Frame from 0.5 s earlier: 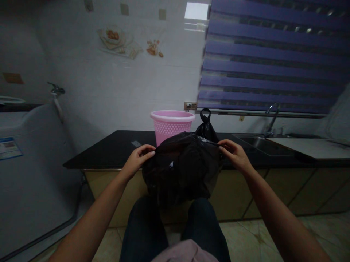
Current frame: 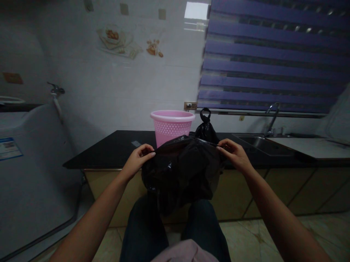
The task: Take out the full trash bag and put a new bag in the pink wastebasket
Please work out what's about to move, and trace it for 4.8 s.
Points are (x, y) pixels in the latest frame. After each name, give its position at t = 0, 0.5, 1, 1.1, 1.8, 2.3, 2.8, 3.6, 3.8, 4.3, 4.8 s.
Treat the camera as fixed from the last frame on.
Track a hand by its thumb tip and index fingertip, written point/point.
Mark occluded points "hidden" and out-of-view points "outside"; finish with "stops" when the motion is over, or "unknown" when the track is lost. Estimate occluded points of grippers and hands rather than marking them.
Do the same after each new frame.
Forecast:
right hand: (216, 147)/(219, 147) (216, 147)/(214, 145) (216, 147)/(216, 147) (216, 148)/(216, 147) (217, 150)/(212, 147) (215, 150)/(212, 151) (213, 153)/(209, 151) (214, 150)/(211, 150) (215, 151)/(212, 151) (213, 153)/(212, 152) (213, 154)/(210, 152)

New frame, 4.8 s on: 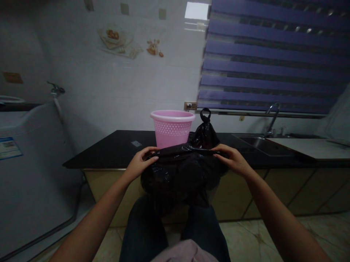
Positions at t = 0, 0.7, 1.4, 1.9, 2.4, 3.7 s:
empty black trash bag: (183, 176) (183, 176) (184, 178) (184, 178) (183, 183) (185, 169)
left hand: (159, 157)/(159, 150) (156, 157)/(156, 153) (156, 156)/(155, 152) (156, 154)/(158, 154) (161, 161)/(158, 158) (162, 146)/(162, 139)
right hand: (213, 154)/(210, 152) (215, 156)/(213, 154) (218, 155)/(215, 153) (218, 153)/(220, 150) (215, 155)/(215, 155) (218, 141)/(214, 135)

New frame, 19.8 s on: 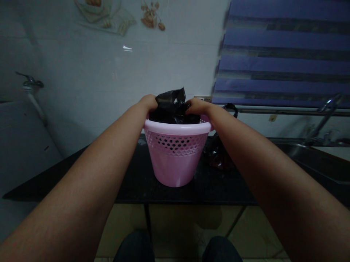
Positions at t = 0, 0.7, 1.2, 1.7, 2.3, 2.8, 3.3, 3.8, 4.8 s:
right hand: (187, 114)/(183, 111) (188, 116)/(184, 113) (188, 120)/(183, 118) (182, 111)/(182, 111) (180, 103)/(179, 96) (182, 99)/(184, 97) (190, 105)/(189, 104) (192, 108)/(191, 107) (204, 112)/(203, 109)

